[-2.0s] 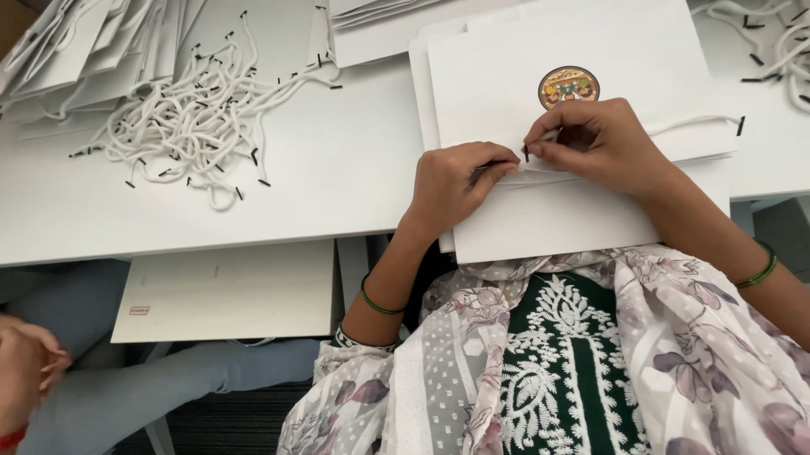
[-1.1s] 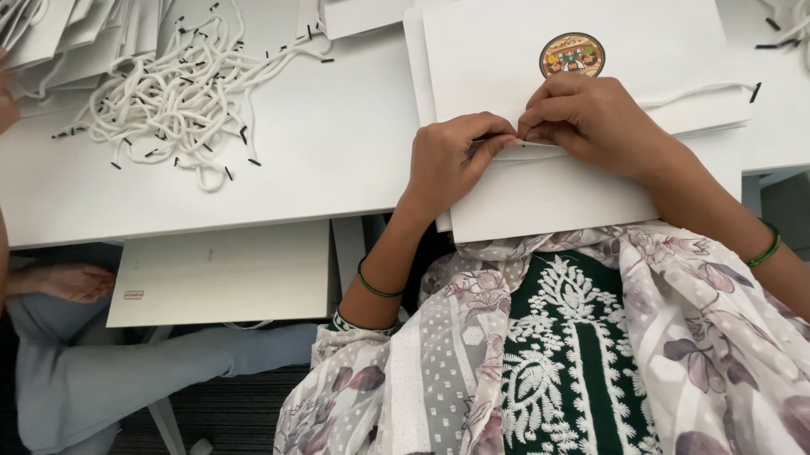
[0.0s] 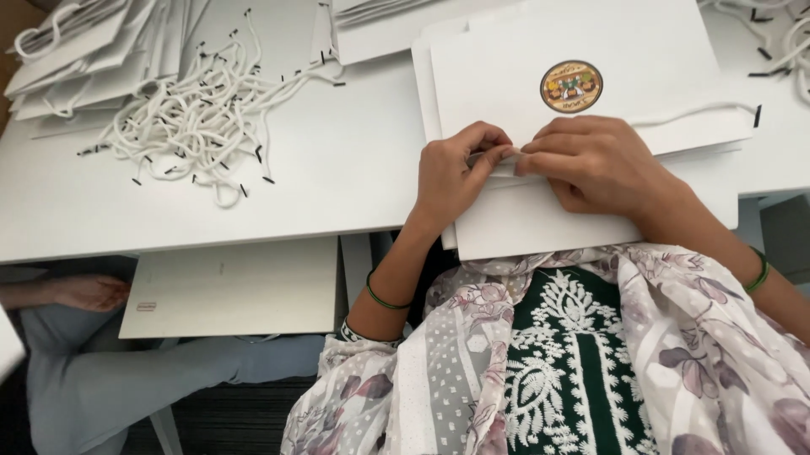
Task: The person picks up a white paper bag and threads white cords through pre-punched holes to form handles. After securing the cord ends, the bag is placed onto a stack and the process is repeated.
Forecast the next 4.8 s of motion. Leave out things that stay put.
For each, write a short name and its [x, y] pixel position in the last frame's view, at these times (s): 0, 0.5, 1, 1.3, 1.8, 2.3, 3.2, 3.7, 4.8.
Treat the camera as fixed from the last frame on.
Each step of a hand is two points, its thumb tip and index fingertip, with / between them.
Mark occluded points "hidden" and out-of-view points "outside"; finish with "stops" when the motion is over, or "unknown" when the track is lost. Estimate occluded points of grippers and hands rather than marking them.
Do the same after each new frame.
white cord with black tips: [645, 121] [637, 126] [639, 126] [632, 127] [616, 122] [616, 122] [611, 115] [609, 118] [589, 120]
right hand: [544, 163]/[529, 166] [523, 166]/[522, 162] [537, 166]/[532, 161] [536, 151]/[519, 122] [580, 118]/[566, 93] [760, 100]/[775, 67] [695, 75]/[693, 68] [655, 122]/[666, 109] [666, 145]/[649, 142]

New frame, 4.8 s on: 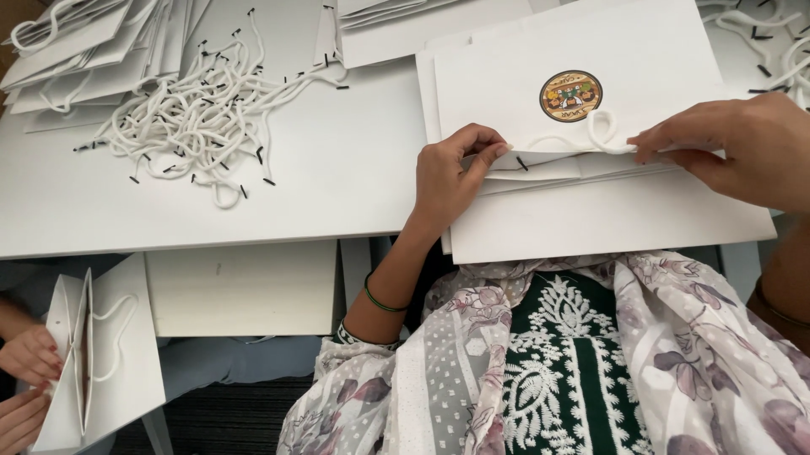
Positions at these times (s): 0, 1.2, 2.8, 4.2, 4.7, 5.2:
white paper bag with round logo: [589, 143] [587, 143] [572, 161] [606, 163] [597, 161] [601, 157]
white cord with black tips: [595, 133] [590, 118] [586, 119] [589, 80] [571, 82] [572, 79]
white cord with black tips: hidden hidden hidden [683, 91] [647, 167] [649, 164]
left hand: [504, 147]/[500, 145] [501, 141]/[498, 140] [594, 202]/[543, 174] [584, 121]/[588, 97] stops
right hand: [666, 158]/[649, 154] [645, 144]/[641, 133] [590, 161]/[591, 150] [689, 157]/[658, 154] [627, 229]/[605, 215] [583, 259]/[555, 247]

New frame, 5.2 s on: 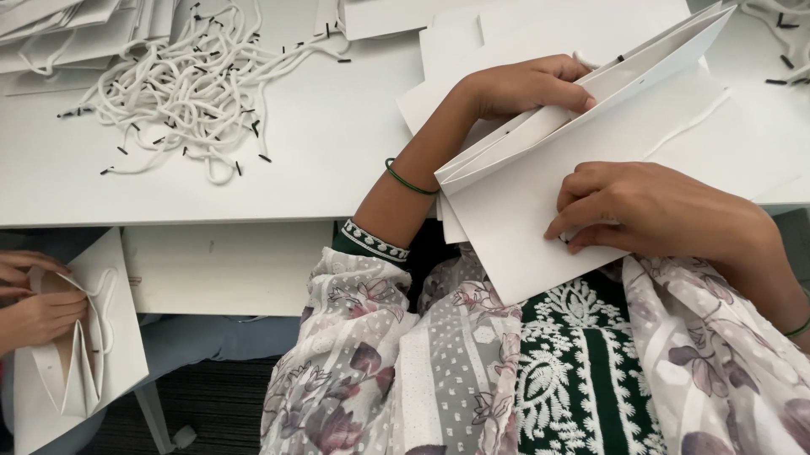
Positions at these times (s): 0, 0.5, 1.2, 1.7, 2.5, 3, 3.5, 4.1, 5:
white cord with black tips: [651, 154] [648, 155] [643, 152] [640, 152] [637, 134] [683, 133] [667, 147] [665, 149] [664, 158]
right hand: [579, 248]/[552, 235] [572, 254]/[568, 234] [576, 262]/[567, 235] [567, 238]/[569, 223] [549, 214]/[558, 197] [544, 164]/[552, 153] [533, 167]/[537, 162] [530, 167]/[540, 145] [530, 161]/[530, 150]

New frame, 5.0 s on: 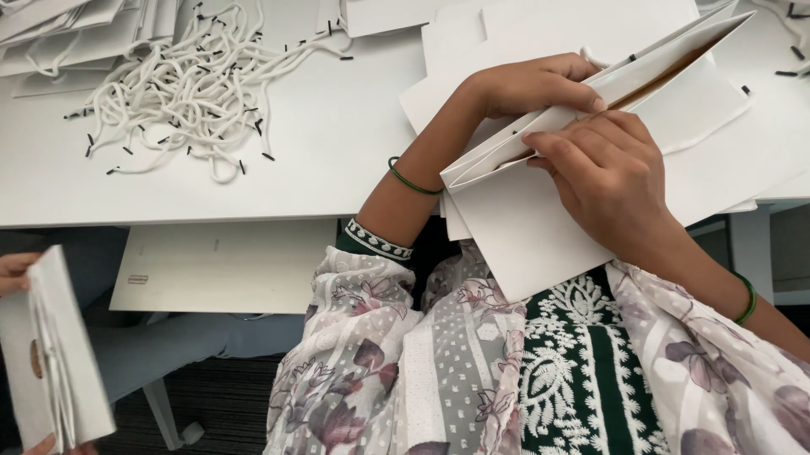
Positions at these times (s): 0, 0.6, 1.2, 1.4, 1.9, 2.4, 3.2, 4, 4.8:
white cord with black tips: [671, 150] [664, 153] [612, 157] [658, 143] [670, 144] [640, 178] [609, 191] [601, 200] [596, 208]
left hand: [597, 102]/[609, 84] [596, 100]/[607, 82] [586, 99]/[604, 89] [581, 89]/[604, 82] [586, 102]/[604, 90] stops
right hand: [533, 154]/[533, 143] [540, 151]/[530, 149] [571, 150]/[574, 145] [521, 177]/[548, 161] [563, 207]/[567, 211] [793, 48]/[797, 69] [681, 72]/[690, 67] [658, 104]/[682, 93] [710, 74]/[714, 78]

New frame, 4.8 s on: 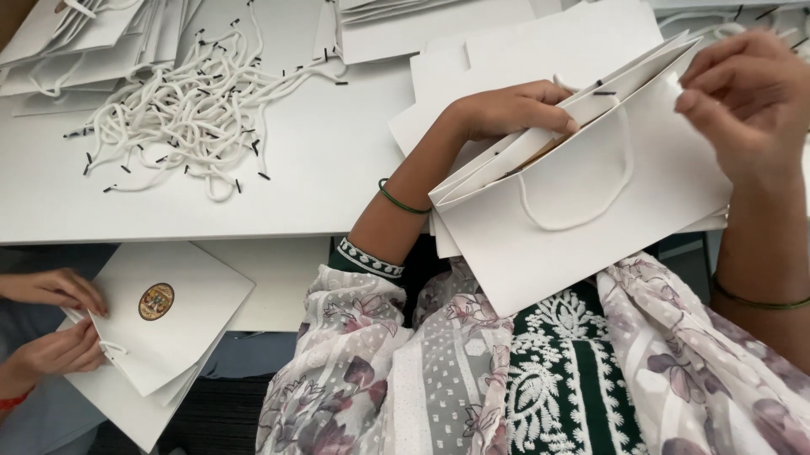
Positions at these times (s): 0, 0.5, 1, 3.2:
white paper bag with round logo: [590, 164] [584, 167] [595, 172] [655, 31]
white cord with black tips: [562, 83] [562, 82] [597, 104] outside
white cord with black tips: [585, 221] [613, 213] [659, 210] [668, 133]
left hand: [572, 126]/[583, 105] [570, 127]/[577, 104] [590, 134]/[590, 135] [534, 17]/outside
right hand: [685, 97]/[689, 101] [665, 111]/[670, 125] [744, 61]/[753, 87] outside/[794, 41]

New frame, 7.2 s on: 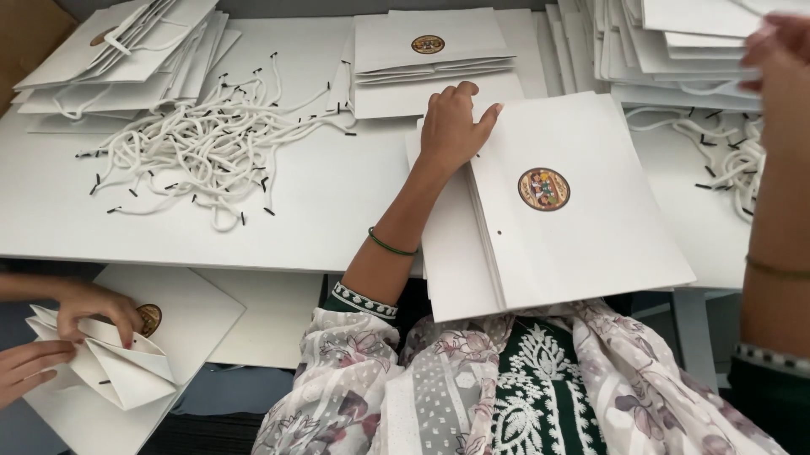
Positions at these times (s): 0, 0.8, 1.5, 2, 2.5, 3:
white paper bag with round logo: [551, 202] [549, 197] [579, 202] stops
white cord with black tips: hidden hidden [699, 104] [719, 95] [690, 62] [561, 164]
left hand: [500, 106]/[475, 90] [458, 58]/[446, 66] [517, 240]/[562, 161] [505, 256]/[571, 163] [505, 251]/[570, 164] [501, 248]/[559, 161]
right hand: [762, 41]/[768, 20] [584, 244]/[548, 195] [716, 130]/[704, 116] [730, 113]/[735, 104] [718, 87]/[701, 81] [551, 198]/[539, 189]

